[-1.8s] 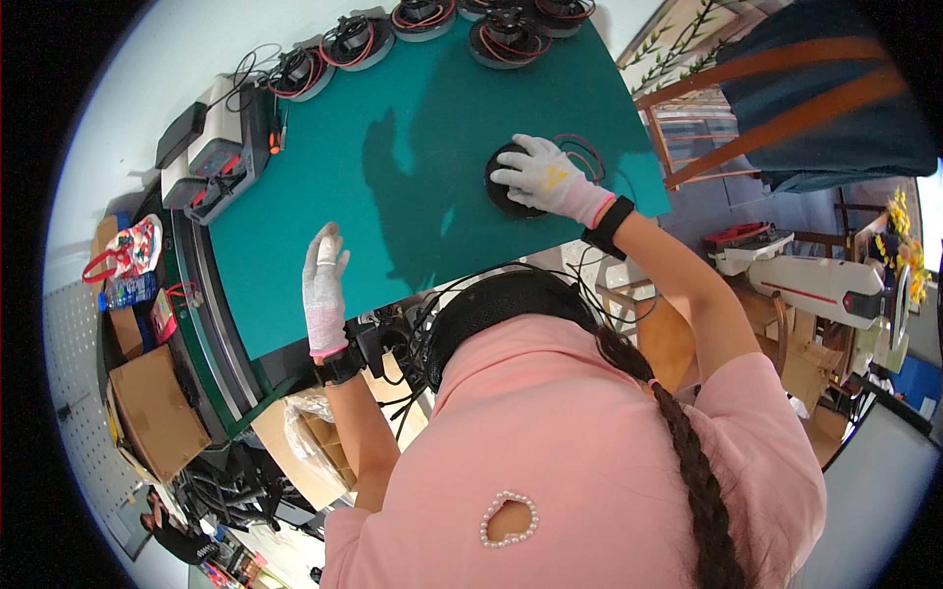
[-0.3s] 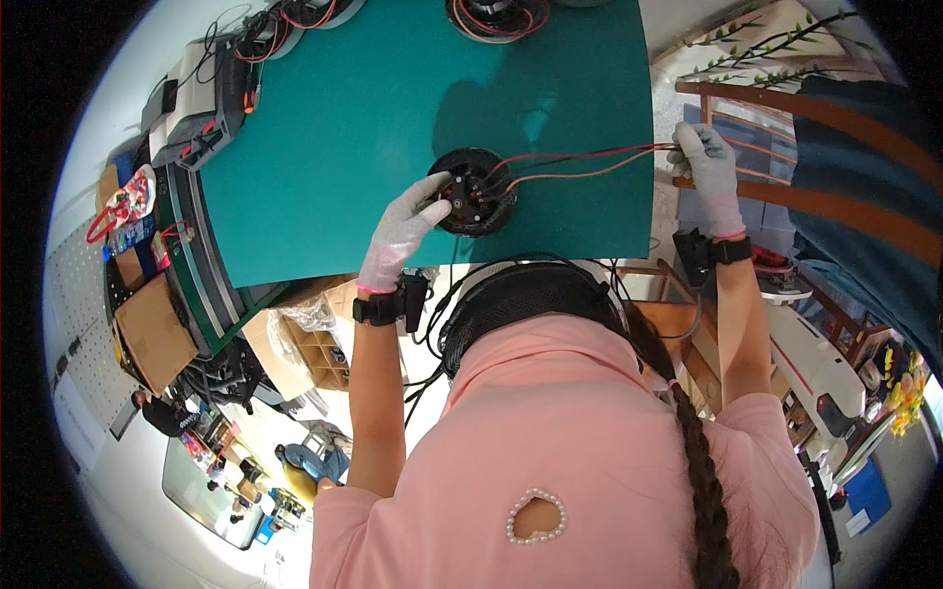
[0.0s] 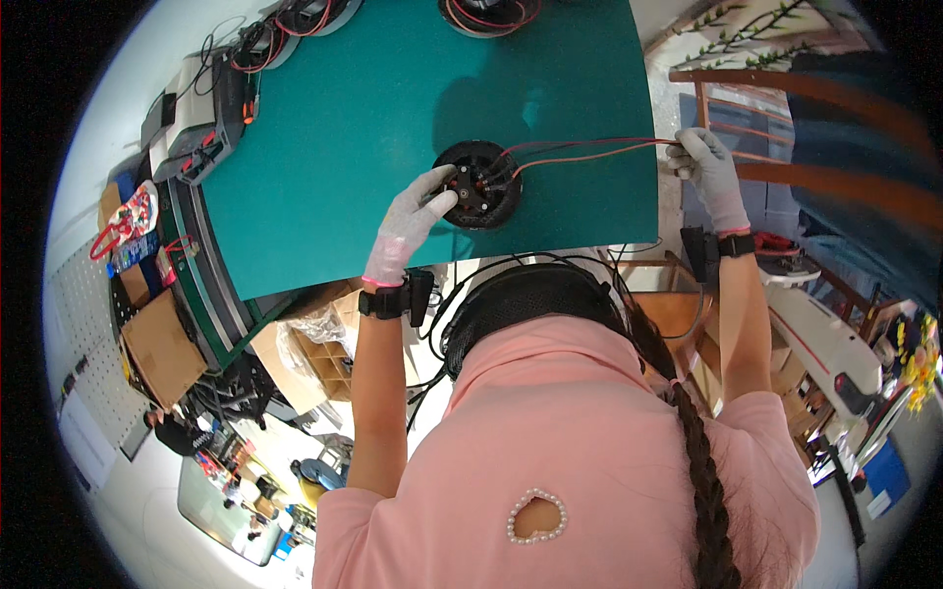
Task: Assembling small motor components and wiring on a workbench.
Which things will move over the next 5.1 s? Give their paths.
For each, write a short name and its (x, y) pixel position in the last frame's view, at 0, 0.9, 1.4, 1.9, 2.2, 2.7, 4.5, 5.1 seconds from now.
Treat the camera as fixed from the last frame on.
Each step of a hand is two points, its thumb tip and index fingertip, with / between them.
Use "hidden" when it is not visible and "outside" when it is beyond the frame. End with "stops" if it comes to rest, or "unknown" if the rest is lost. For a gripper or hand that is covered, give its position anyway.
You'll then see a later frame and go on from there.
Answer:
black round motor with red wires: (477, 184) (480, 186) (478, 192) (488, 186) (487, 189) (486, 192) (459, 206) (465, 205)
left hand: (452, 195)/(448, 170) (467, 173)/(464, 144) (386, 177)/(398, 164) (427, 171)/(432, 155) (445, 160)/(449, 147) (472, 179)/(484, 144) (433, 178)/(438, 166) (431, 188)/(433, 178)
right hand: (687, 133)/(680, 138) (518, 305)/(526, 304) (381, 214)/(396, 210) (467, 86)/(470, 101) (545, 123)/(541, 134) (553, 204)/(540, 201) (462, 162)/(456, 154) (464, 173)/(459, 167)

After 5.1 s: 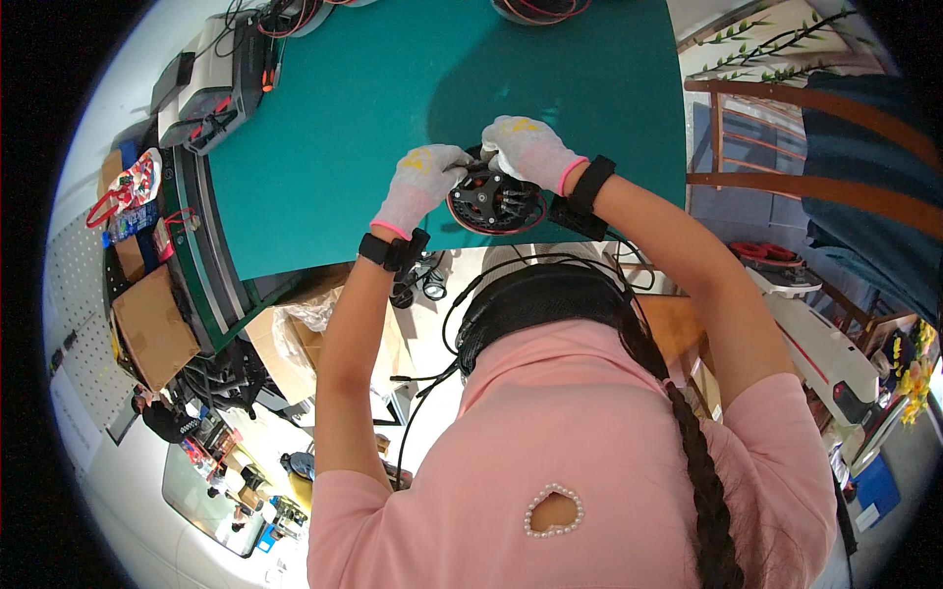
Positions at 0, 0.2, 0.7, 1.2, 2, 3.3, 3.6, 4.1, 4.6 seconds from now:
black round motor with red wires: (495, 190) (493, 193) (492, 193) (489, 194) (489, 193) (493, 211) (499, 242) (489, 260) (424, 387)
left hand: (462, 170)/(464, 160) (461, 172)/(463, 163) (454, 176)/(457, 169) (462, 165)/(464, 161) (466, 167)/(468, 161) (473, 167)/(468, 145) (494, 216)/(507, 156) (495, 196)/(501, 154) (437, 325)/(420, 293)
right hand: (497, 157)/(492, 152) (501, 169)/(494, 157) (504, 167)/(495, 158) (498, 159)/(498, 136) (491, 160)/(482, 138) (595, 163)/(601, 145) (671, 278)/(673, 265) (639, 282)/(642, 265) (612, 299)/(609, 285)

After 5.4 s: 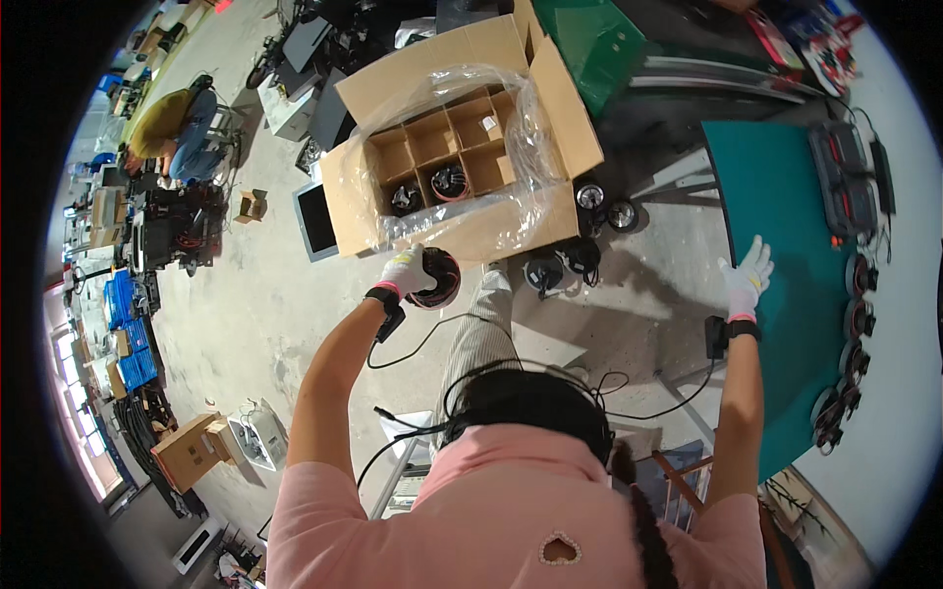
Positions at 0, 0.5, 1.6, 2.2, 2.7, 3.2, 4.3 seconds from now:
black round motor with red wires: (430, 277) (480, 170) (484, 172) (492, 167) stops
clear plastic box liner: (449, 159) (449, 159) (449, 159) (482, 121) (484, 127) (479, 136) (468, 159)
left hand: (433, 285)/(423, 254) (482, 176)/(485, 159) (492, 176)/(494, 156) (605, 163)/(585, 145) (564, 162)/(548, 150) (535, 143)/(535, 150) (578, 193)/(558, 185)
right hand: (724, 261)/(759, 235) (740, 263)/(771, 235) (745, 262)/(773, 234) stops

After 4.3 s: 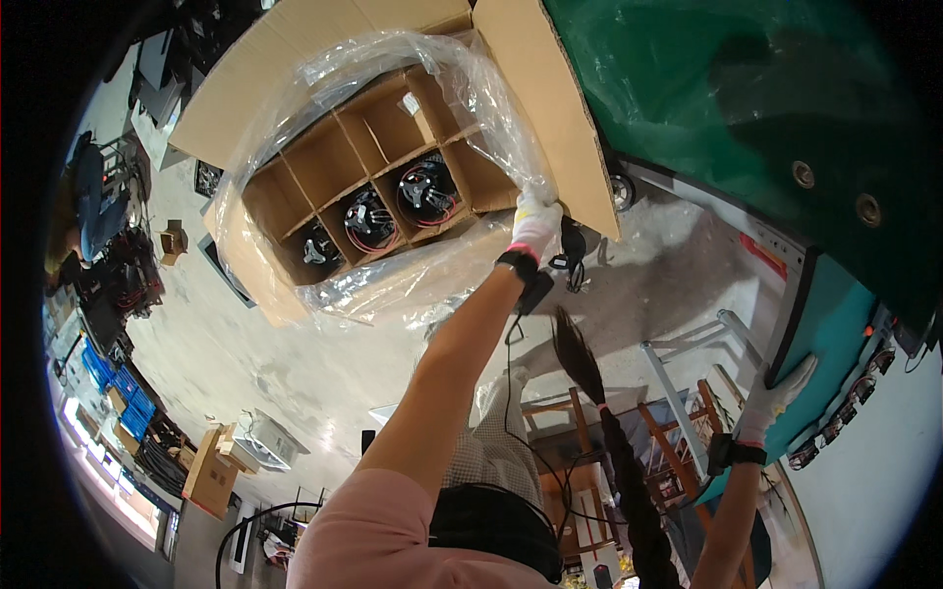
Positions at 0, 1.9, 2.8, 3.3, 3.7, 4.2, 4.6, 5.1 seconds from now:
clear plastic box liner: (386, 180) (386, 165) (360, 171) (711, 491) stops
left hand: (561, 205)/(529, 184) (533, 134)/(536, 131) (507, 141)/(509, 128) (503, 187)/(490, 166) (480, 304)/(474, 283) (689, 401)/(698, 374) (785, 402)/(799, 379) (760, 393)/(795, 364)
right hand: (775, 366)/(814, 352) (777, 369)/(817, 357) (770, 359)/(811, 347) (767, 356)/(812, 349) (753, 355)/(807, 342) (646, 505)/(659, 490) (675, 503)/(686, 494) (766, 496)/(776, 491)

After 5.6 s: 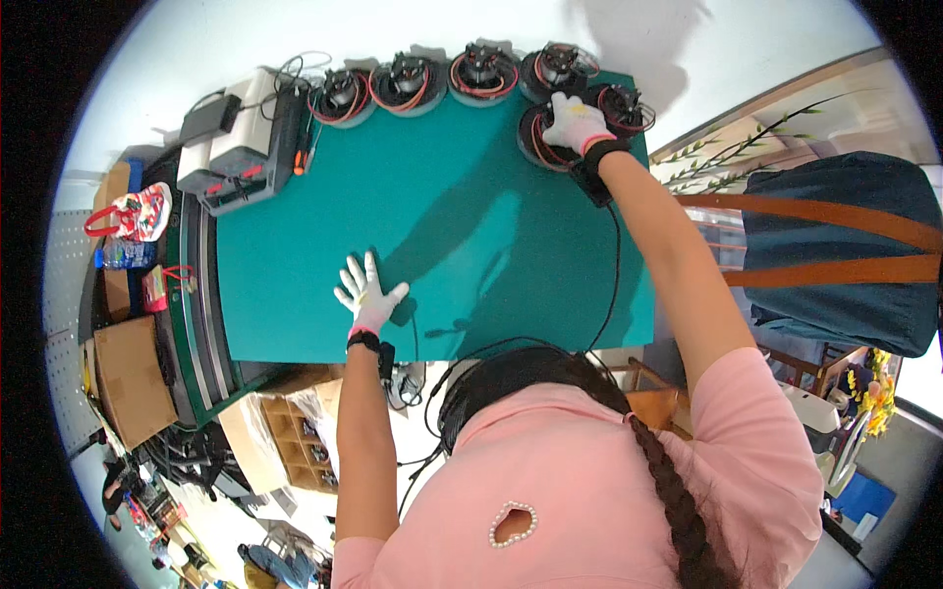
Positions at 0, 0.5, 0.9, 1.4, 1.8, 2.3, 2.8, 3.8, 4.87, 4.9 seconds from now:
black round motor with red wires: (551, 135) (540, 261) (534, 294) (536, 295) (531, 299) (524, 301) (526, 295) (537, 299) (520, 293) (520, 291)
left hand: (406, 290)/(367, 253) (407, 281)/(367, 246) (408, 275)/(371, 240) (499, 291)/(499, 281) (504, 281)/(500, 288) (503, 291)/(495, 292) (501, 289)/(501, 307) (581, 400)/(603, 376) (569, 272)/(555, 274) (567, 270)/(554, 270)
right hand: (551, 134)/(561, 105) (549, 270)/(541, 235) (540, 310)/(529, 275) (545, 306)/(546, 257) (555, 274)/(546, 262) (545, 272)/(535, 260) (548, 268)/(542, 258) (601, 349)/(611, 329) (638, 247)/(616, 259) (637, 247)/(615, 259)

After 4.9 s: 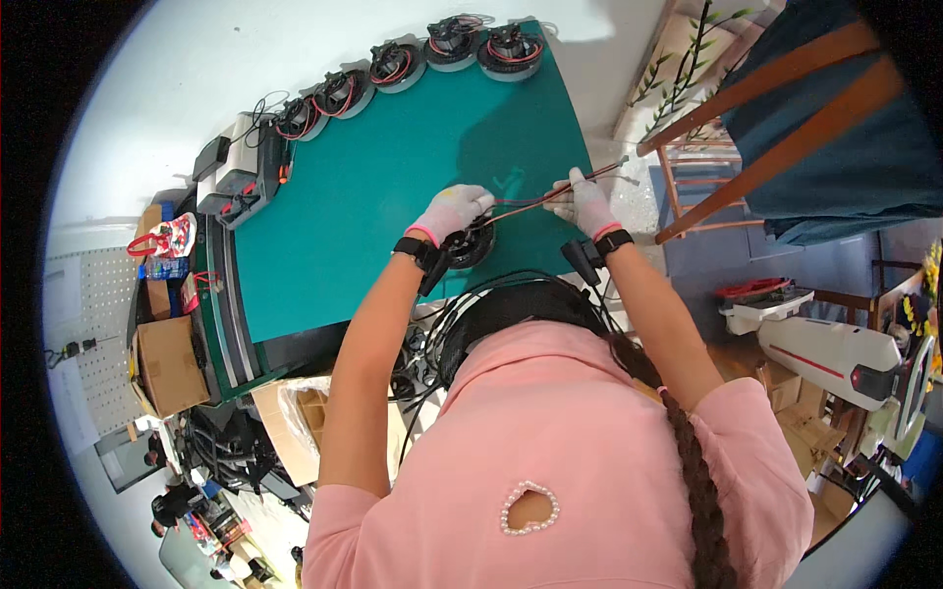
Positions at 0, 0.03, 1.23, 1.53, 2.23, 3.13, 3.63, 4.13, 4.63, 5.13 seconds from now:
black round motor with red wires: (461, 236) (461, 234) (467, 235) (466, 236) (462, 243) (448, 257) (448, 251) (452, 250) (450, 251) (436, 260)
left hand: (490, 200)/(485, 209) (487, 198)/(483, 205) (486, 216)/(490, 207) (484, 216)/(490, 206) (478, 217)/(485, 206) (514, 236)/(521, 213) (526, 249)/(535, 220) (526, 253)/(539, 231) (524, 260)/(539, 238) (507, 280)/(521, 257)
right hand: (576, 168)/(558, 186) (576, 169)/(558, 187) (598, 205)/(577, 211) (603, 202)/(587, 203) (583, 188)/(575, 178) (498, 238)/(508, 221) (514, 239)/(508, 215) (511, 250)/(519, 233) (510, 253)/(520, 236) (495, 272)/(498, 251)

